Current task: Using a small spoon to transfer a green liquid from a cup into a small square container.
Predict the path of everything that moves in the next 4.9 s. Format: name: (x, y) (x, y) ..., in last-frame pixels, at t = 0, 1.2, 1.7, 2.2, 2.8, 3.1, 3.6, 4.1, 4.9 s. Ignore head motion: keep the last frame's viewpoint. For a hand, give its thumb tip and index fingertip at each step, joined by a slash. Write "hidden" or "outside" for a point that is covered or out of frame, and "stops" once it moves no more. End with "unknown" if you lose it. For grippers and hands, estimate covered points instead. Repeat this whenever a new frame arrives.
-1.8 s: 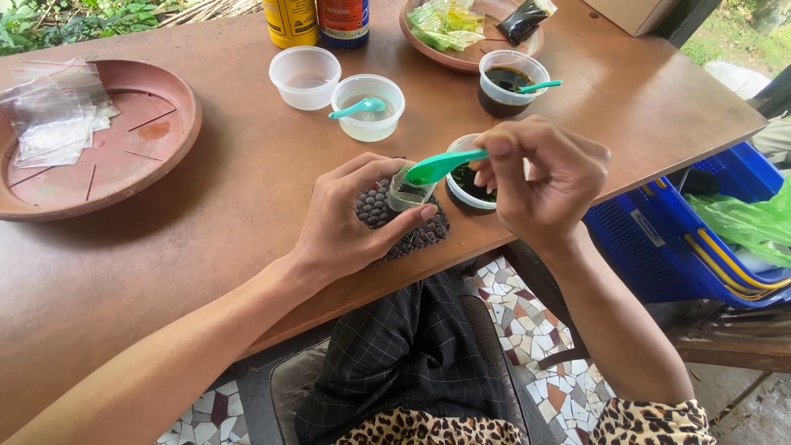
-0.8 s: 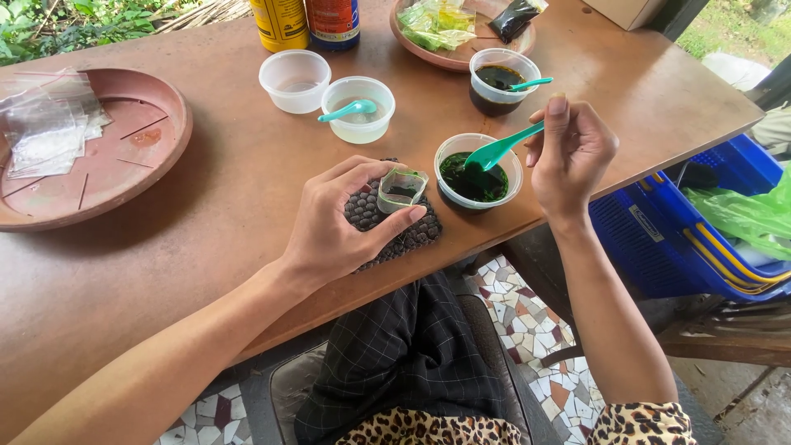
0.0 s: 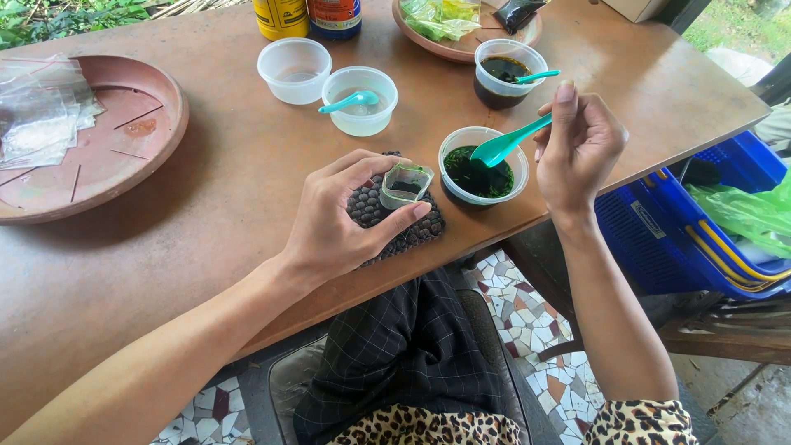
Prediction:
teal plastic soup spoon: (509, 141) (483, 126) (430, 158) (519, 130) (508, 126) (514, 139) (504, 148) (517, 128) (438, 161)
right hand: (565, 91)/(540, 114) (519, 56)/(505, 98) (469, 122)/(465, 139) (591, 73)/(560, 105) (565, 90)/(546, 107) (570, 90)/(549, 114) (549, 85)/(526, 124) (547, 72)/(539, 107) (472, 143)/(467, 145)

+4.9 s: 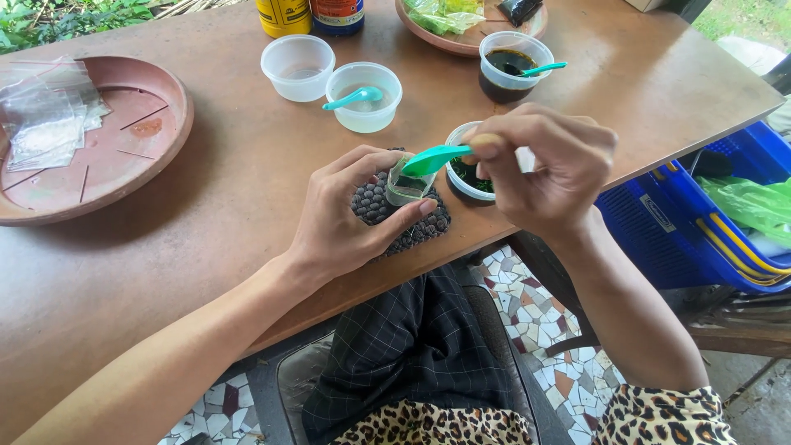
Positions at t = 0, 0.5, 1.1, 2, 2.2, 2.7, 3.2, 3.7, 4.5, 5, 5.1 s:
teal plastic soup spoon: (441, 156) (517, 137) (523, 150) (524, 150) (527, 129) (523, 142) (529, 132) (517, 137) (503, 115) (434, 155) (431, 160)
right hand: (475, 137)/(471, 139) (575, 78)/(552, 109) (569, 99)/(552, 125) (576, 100)/(555, 126) (583, 94)/(563, 108) (580, 97)/(559, 118) (591, 92)/(567, 112) (569, 86)/(547, 114) (533, 50)/(524, 86) (472, 99)/(465, 127) (465, 133)/(460, 142)

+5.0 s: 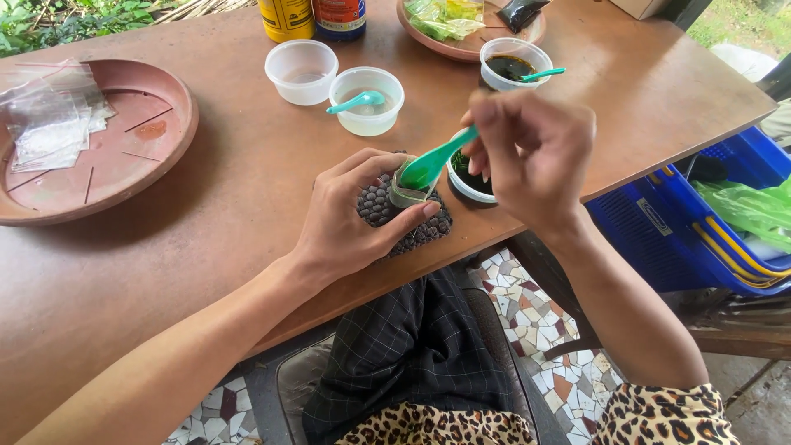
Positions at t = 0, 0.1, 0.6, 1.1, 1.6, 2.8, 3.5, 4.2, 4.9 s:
teal plastic soup spoon: (438, 157) (435, 162) (520, 130) (511, 141) (523, 134) (517, 122) (520, 133) (499, 143) (521, 144)
right hand: (475, 102)/(467, 130) (468, 135)/(462, 144) (588, 71)/(560, 108) (558, 85)/(535, 120) (554, 79)/(545, 112) (601, 74)/(566, 99) (575, 96)/(558, 109) (543, 107)/(527, 122) (569, 100)/(549, 123)

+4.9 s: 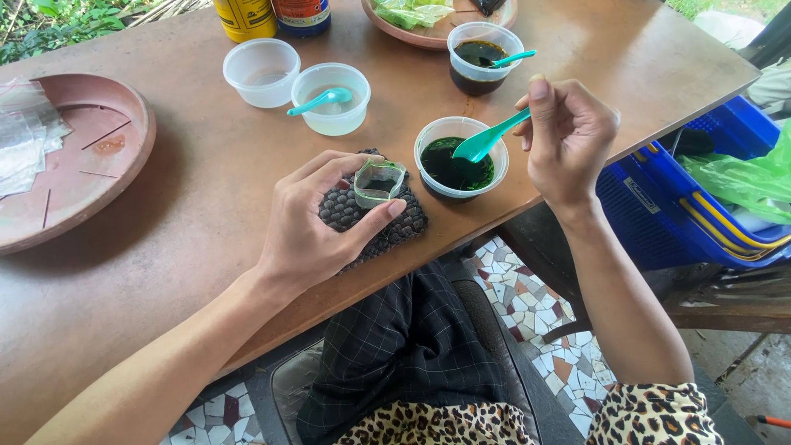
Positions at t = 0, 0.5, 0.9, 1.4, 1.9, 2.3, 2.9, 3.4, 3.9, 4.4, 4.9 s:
teal plastic soup spoon: (492, 135) (490, 131) (496, 110) (423, 129) (411, 155) (491, 110) (472, 136) (500, 141) (489, 138) (487, 135) (476, 113)
right hand: (536, 86)/(519, 110) (525, 70)/(510, 109) (520, 50)/(515, 89) (457, 53)/(445, 96) (461, 122)/(452, 138) (572, 50)/(538, 83) (513, 94)/(501, 113) (546, 98)/(530, 121) (538, 94)/(520, 117) (523, 69)/(507, 110) (503, 50)/(495, 86)

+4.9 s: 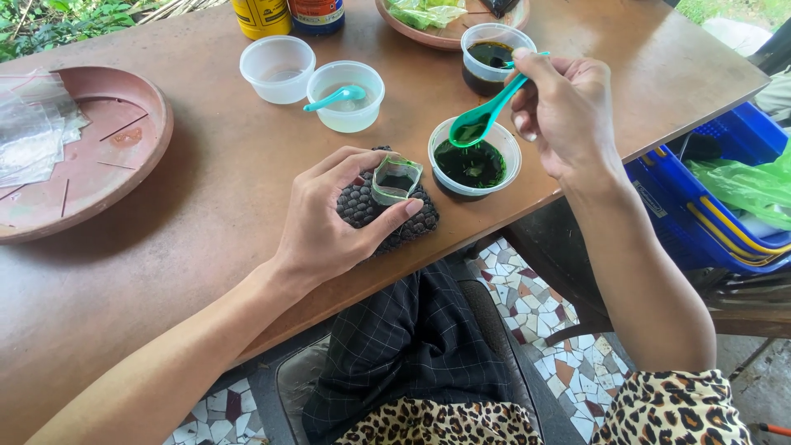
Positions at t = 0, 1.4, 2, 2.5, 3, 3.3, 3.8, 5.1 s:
teal plastic soup spoon: (488, 112) (492, 160) (494, 167) stops
left hand: (418, 203)/(397, 162) (416, 198)/(399, 163) (407, 189)/(390, 155) (409, 193)/(391, 157) (422, 189)/(406, 156) (422, 186)/(404, 157) (428, 191)/(414, 164) (416, 194)/(407, 162)
right hand: (517, 51)/(508, 86) (508, 171)/(496, 143) (666, 187)/(642, 137) unknown

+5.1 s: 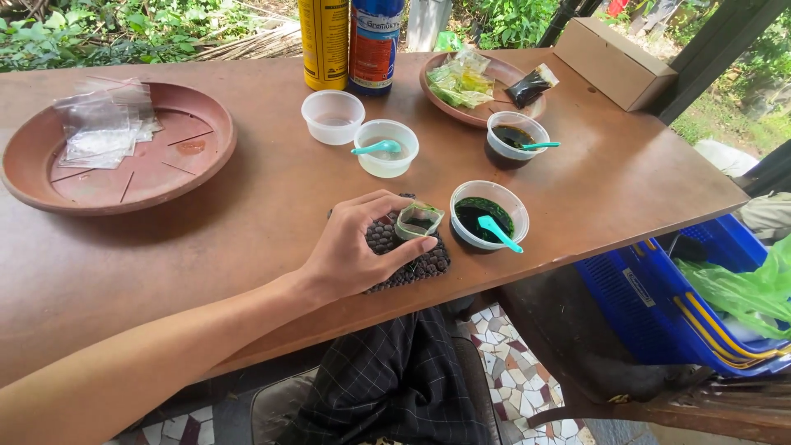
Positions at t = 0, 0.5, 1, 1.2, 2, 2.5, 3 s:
teal plastic soup spoon: (498, 232) (498, 232) (498, 232) (498, 232) (503, 230) (522, 197) (505, 170)

